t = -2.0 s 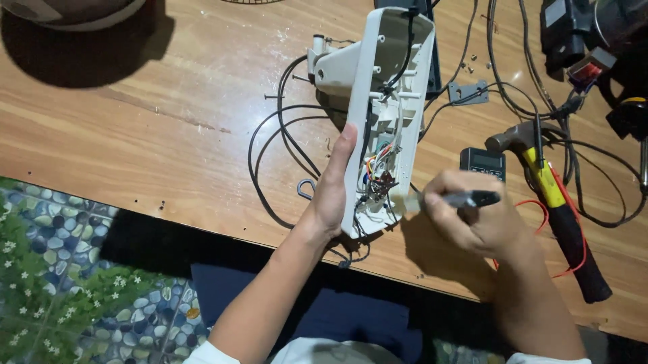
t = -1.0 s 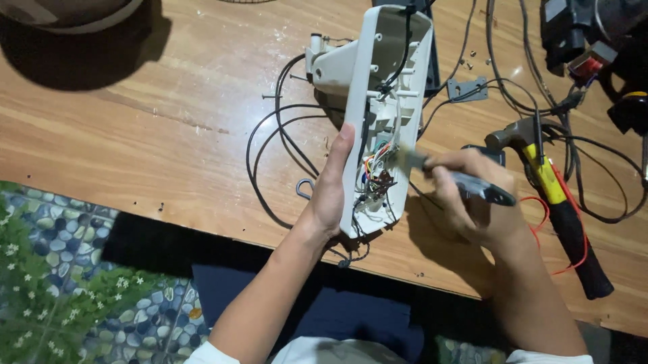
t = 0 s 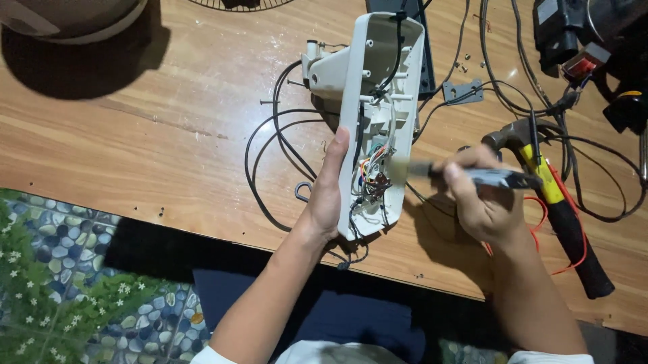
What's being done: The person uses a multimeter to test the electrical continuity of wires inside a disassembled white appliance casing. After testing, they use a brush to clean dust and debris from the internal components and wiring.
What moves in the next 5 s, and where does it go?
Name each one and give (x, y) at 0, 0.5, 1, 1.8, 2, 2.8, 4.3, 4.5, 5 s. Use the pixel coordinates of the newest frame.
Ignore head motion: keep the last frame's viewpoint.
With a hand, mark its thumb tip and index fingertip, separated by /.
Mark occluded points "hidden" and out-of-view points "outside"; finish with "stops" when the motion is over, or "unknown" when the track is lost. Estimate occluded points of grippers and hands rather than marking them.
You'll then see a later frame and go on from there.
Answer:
left hand: (337, 124)/(386, 125) (337, 124)/(386, 125) (340, 125)/(393, 129) (336, 127)/(390, 128) (335, 129)/(386, 130) (342, 136)/(381, 126) (337, 124)/(391, 128) stops
right hand: (443, 166)/(431, 168) (440, 176)/(433, 187) (448, 162)/(435, 158) (440, 174)/(431, 182) (444, 156)/(431, 149) (454, 176)/(448, 167) (435, 168)/(438, 150) (431, 167)/(433, 159) (429, 166)/(437, 155)

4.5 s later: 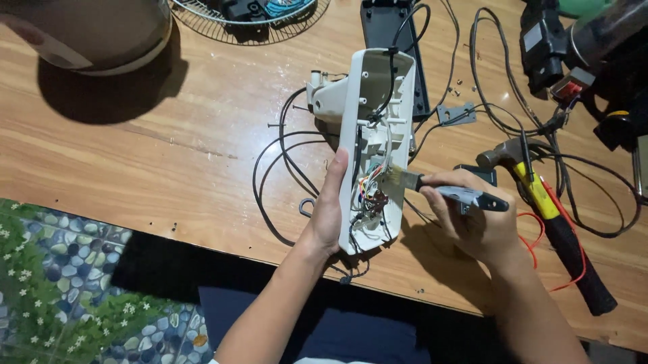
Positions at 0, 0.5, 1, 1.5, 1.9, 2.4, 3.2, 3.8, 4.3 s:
dark-handled paintbrush: (448, 191) (455, 195) (439, 206) (439, 211) (446, 205) (437, 216) (440, 212) (440, 217) (453, 195)
right hand: (424, 186)/(425, 179) (422, 185)/(428, 175) (428, 217)/(420, 208) (427, 208)/(430, 208) (430, 204)/(431, 202) (424, 208)/(424, 215) (429, 203)/(428, 216) (430, 206)/(428, 219) (444, 184)/(432, 193)

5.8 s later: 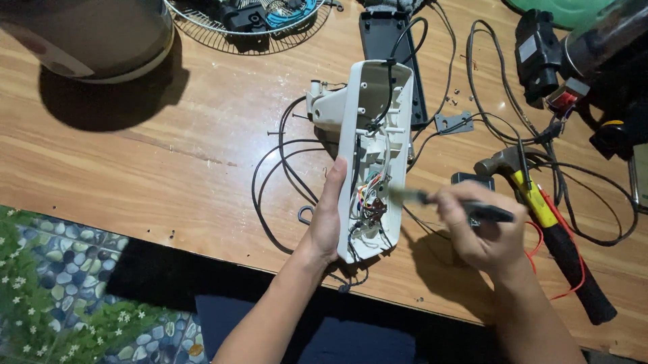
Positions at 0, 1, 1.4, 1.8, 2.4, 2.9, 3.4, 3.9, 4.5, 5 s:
dark-handled paintbrush: (451, 204) (455, 204) (447, 205) (433, 221) (435, 218) (455, 203) (434, 221) (446, 202) (452, 204) (435, 216)
right hand: (440, 192)/(433, 203) (446, 191)/(434, 198) (435, 199)/(426, 205) (419, 213)/(419, 229) (424, 210)/(418, 222) (442, 196)/(433, 199) (422, 213)/(418, 227) (436, 192)/(424, 203) (440, 193)/(428, 201) (424, 207)/(417, 222)

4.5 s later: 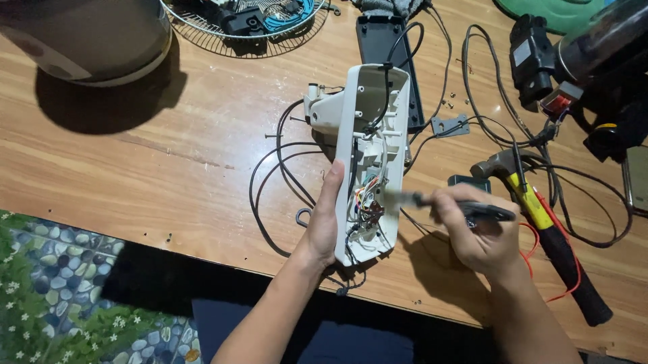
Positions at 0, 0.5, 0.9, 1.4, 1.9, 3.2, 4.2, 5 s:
dark-handled paintbrush: (450, 205) (433, 218) (435, 219) (438, 206) (444, 214) stops
right hand: (438, 194)/(425, 203) (422, 209)/(415, 224) (423, 213)/(417, 228) (430, 198)/(417, 206) (433, 207)/(426, 211) (423, 210)/(424, 222) (431, 204)/(421, 201) (432, 210)/(419, 208)

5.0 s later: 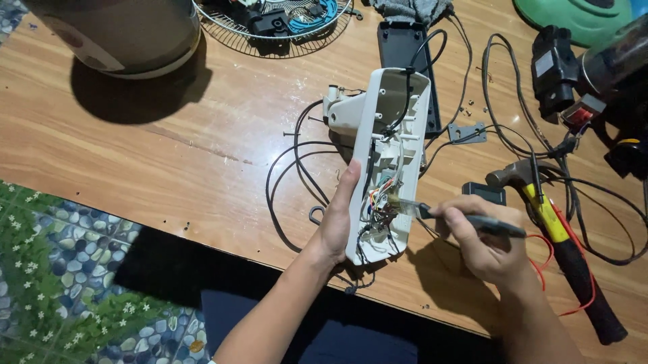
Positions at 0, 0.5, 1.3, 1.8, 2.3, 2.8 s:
dark-handled paintbrush: (458, 217) (475, 213) (447, 229) (445, 215) (471, 214) (473, 225)
left hand: (355, 164)/(392, 155) (357, 168)/(388, 153) (353, 157)/(398, 167) (353, 168)/(387, 184) (354, 168)/(393, 159) (355, 166)/(394, 159)
right hand: (449, 215)/(435, 213) (477, 211)/(460, 209) (446, 224)/(426, 223) (441, 224)/(428, 210) (472, 214)/(459, 209) (474, 221)/(451, 221)

